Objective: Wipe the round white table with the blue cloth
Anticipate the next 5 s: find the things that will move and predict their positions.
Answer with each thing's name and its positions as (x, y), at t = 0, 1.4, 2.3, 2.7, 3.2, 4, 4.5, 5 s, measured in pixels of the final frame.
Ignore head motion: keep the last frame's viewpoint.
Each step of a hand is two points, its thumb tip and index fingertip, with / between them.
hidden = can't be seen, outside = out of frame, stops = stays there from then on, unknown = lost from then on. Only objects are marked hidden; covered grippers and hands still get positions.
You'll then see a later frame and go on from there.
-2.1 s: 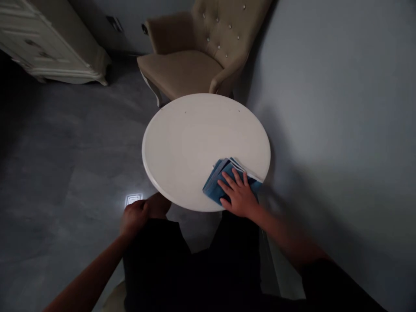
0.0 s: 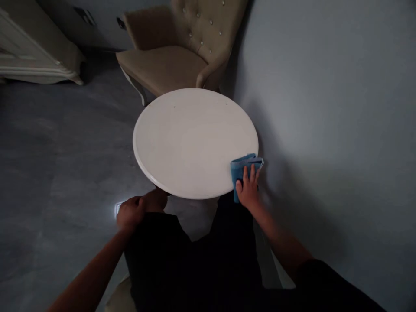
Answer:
folded blue patterned cloth: (246, 172) (149, 160) (253, 133) (202, 92) (138, 131) (181, 117) (215, 133) (202, 144)
left hand: (143, 198)/(145, 200) (134, 202)/(139, 204) (138, 200)/(142, 201) (136, 198)/(141, 199) (138, 199)/(143, 201) (132, 202)/(138, 205) stops
right hand: (238, 180)/(242, 162) (133, 185)/(136, 185) (252, 126)/(254, 124) (188, 85)/(197, 87) (118, 143)/(115, 130) (162, 119)/(169, 108) (202, 136)/(206, 125) (183, 150)/(189, 135)

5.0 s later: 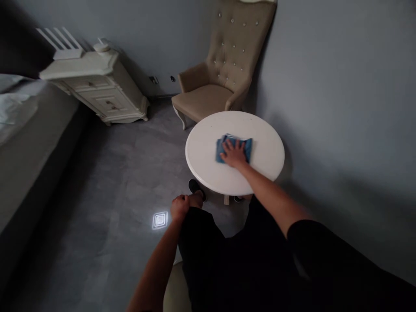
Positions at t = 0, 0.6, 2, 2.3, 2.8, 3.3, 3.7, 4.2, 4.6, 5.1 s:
folded blue patterned cloth: (234, 150) (264, 161) hidden (254, 120) (188, 143) (251, 181) (273, 164) (230, 152) (195, 142) (233, 172)
left hand: (186, 196)/(188, 200) (188, 196)/(190, 198) (188, 194)/(189, 196) (185, 193)/(188, 195) (183, 195)/(186, 197) (185, 197)/(186, 198) (186, 195)/(188, 197) (182, 196)/(185, 196) (183, 195)/(187, 196) (207, 186)/(202, 179)
right hand: (220, 154)/(224, 144) (253, 166)/(254, 155) unknown

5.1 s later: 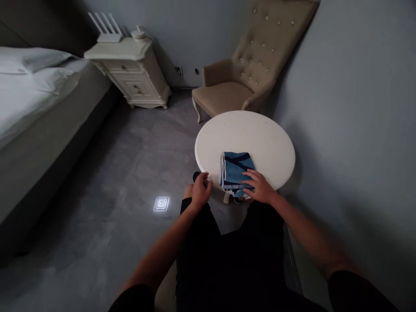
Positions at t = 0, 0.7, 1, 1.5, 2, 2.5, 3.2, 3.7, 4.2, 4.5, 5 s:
folded blue patterned cloth: (237, 172) (245, 185) (252, 188) (259, 206) (259, 194) (253, 198) (293, 177) (276, 172) (272, 182) (287, 155) (235, 114)
left hand: (210, 179)/(207, 172) (234, 190)/(224, 193) (232, 190)/(225, 174) (244, 197)/(231, 197) (251, 200)/(242, 190) (241, 194)/(233, 186) (225, 169)/(222, 168) (210, 191)/(208, 190) (210, 188)/(209, 183) (204, 186)/(203, 181) (195, 184)/(194, 181)
right hand: (244, 188)/(241, 182) (249, 177)/(250, 172) (260, 196)/(266, 187) (268, 221)/(268, 201) (266, 205)/(268, 197) (263, 202)/(273, 201) (305, 175)/(307, 169) (261, 174)/(264, 163) (256, 182)/(262, 171) (282, 152)/(292, 147) (223, 112)/(229, 106)

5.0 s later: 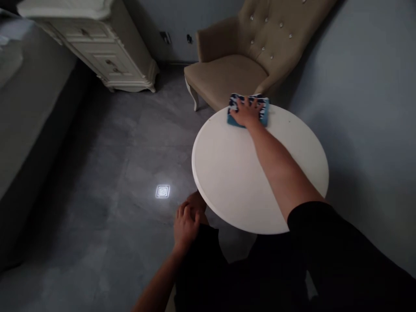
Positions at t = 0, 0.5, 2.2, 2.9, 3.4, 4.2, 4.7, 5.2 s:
folded blue patterned cloth: (248, 111) (236, 203) (294, 217) (265, 117) (223, 194) (250, 145) (297, 197) (272, 117)
right hand: (230, 108)/(238, 98) (220, 221)/(213, 197) (275, 217)/(274, 195) (249, 115)/(256, 106) (210, 207)/(205, 186) (235, 147)/(241, 133) (278, 197)/(281, 178) (257, 114)/(267, 106)

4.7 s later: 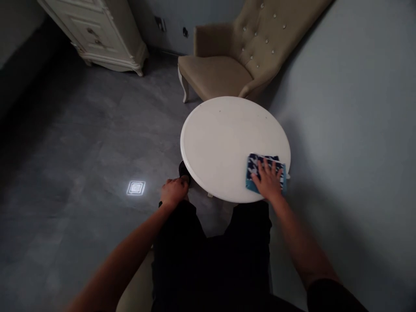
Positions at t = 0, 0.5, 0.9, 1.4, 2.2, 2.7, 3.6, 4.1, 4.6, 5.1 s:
folded blue patterned cloth: (266, 173) (253, 112) (192, 127) (274, 186) (217, 103) (232, 184) (230, 101) (204, 170) (283, 167) (233, 143)
right hand: (252, 173)/(256, 159) (241, 106)/(250, 102) (176, 133)/(178, 123) (261, 187)/(264, 172) (204, 100)/(208, 96) (218, 195)/(214, 177) (217, 94)/(223, 94) (195, 183)/(184, 167) (284, 161)/(291, 154) unknown

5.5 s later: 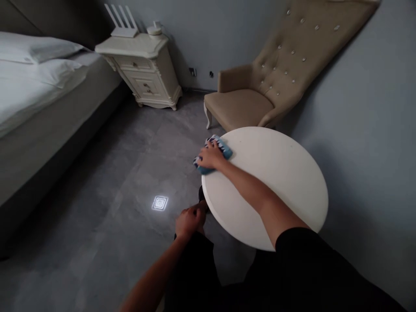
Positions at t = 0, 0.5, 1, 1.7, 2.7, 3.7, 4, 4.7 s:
folded blue patterned cloth: (213, 154) (260, 233) (230, 136) (227, 227) (251, 196) (262, 140) (267, 203) (271, 136)
left hand: (198, 209)/(199, 210) (204, 214)/(203, 217) (202, 210)/(202, 211) (199, 220)/(199, 219) (204, 214)/(203, 216) (203, 210)/(203, 210) (205, 213)/(205, 215) (203, 210)/(203, 210)
right hand: (198, 160)/(201, 156) (243, 248)/(238, 225) (214, 138)/(218, 132) (212, 247)/(203, 225) (235, 201)/(237, 183) (249, 137)/(255, 131) (251, 205)/(254, 186) (262, 131)/(267, 127)

